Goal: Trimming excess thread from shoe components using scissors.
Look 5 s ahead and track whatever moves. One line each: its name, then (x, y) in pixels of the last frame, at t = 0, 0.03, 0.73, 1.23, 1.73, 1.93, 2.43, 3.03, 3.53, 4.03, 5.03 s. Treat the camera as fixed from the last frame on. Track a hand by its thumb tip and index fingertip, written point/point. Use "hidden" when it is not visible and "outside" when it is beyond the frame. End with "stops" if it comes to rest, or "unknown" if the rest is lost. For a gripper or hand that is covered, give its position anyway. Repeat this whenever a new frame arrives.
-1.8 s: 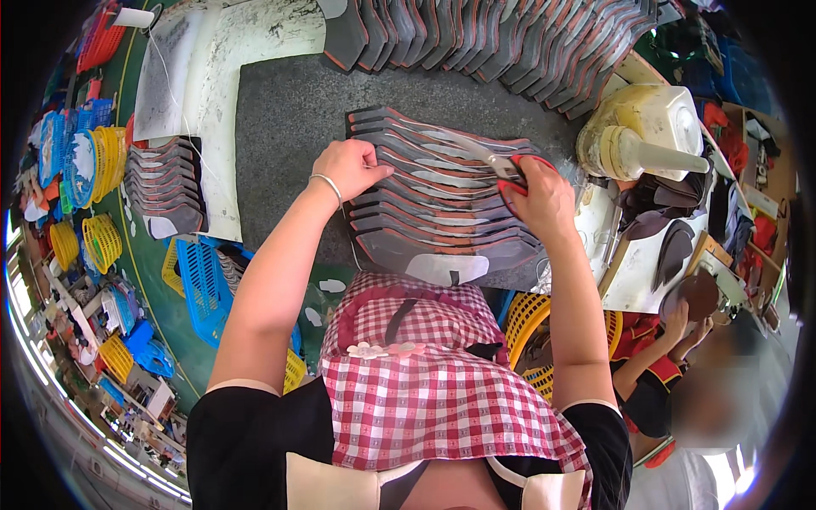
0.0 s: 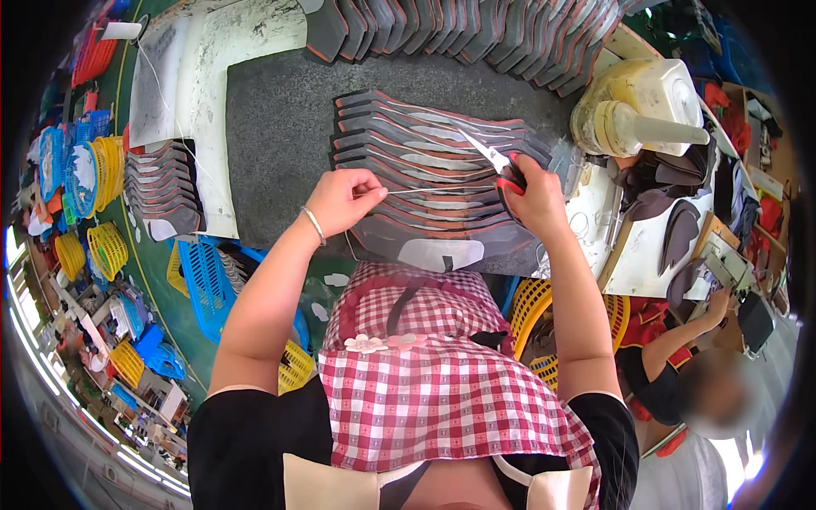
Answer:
red-handled scissors: (498, 162) (497, 163) (466, 160) (418, 163) (494, 172) (491, 172) (494, 171) (444, 188) (439, 165) (504, 187) (423, 195)
white thread: (393, 193) (391, 193) (384, 165) (353, 158) (431, 197) (452, 202) (396, 199) (359, 175) (374, 177) (412, 217) (357, 186)
left hand: (384, 195)/(377, 196) (382, 194)/(374, 195) (366, 163)/(345, 160) (350, 160)/(346, 160) (425, 199)/(425, 198) (444, 207)/(443, 204) (384, 203)/(377, 202) (366, 181)/(350, 180) (373, 182)/(370, 181) (403, 221)/(397, 219) (360, 190)/(355, 188)
right hand: (501, 186)/(510, 167) (500, 185)/(509, 166) (479, 175)/(492, 153) (440, 176)/(451, 166) (467, 203)/(482, 189) (457, 204)/(470, 194) (497, 191)/(507, 171) (460, 204)/(470, 179) (452, 186)/(464, 172) (498, 207)/(508, 190) (441, 201)/(452, 187)

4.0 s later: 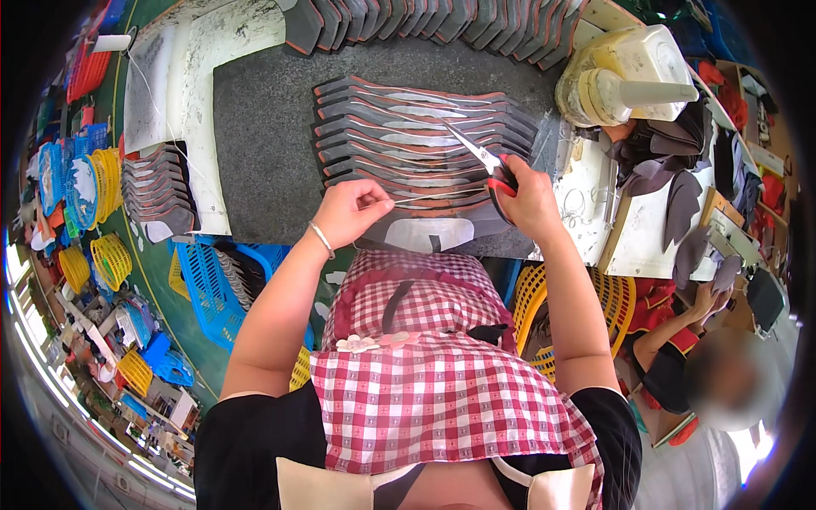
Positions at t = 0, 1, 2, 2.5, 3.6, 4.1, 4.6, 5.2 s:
red-handled scissors: (492, 166) (408, 178) (482, 168) (444, 183) (516, 181) (483, 175) (418, 201) (469, 110)
white thread: (399, 201) (344, 175) (382, 203) (368, 186) (384, 220) (377, 202) (351, 198) (271, 176)
left hand: (391, 206)/(385, 206) (347, 179)/(342, 178) (368, 206)/(361, 207) (358, 188)/(336, 191) (374, 230)/(373, 231) (368, 205)/(355, 210) (356, 203)/(345, 204) (286, 133)/(290, 133)
right hand: (488, 186)/(497, 168) (427, 182)/(436, 168) (481, 190)/(494, 174) (457, 198)/(468, 176) (493, 206)/(503, 189) (481, 195)/(496, 180) (442, 208)/(449, 191) (465, 132)/(484, 125)

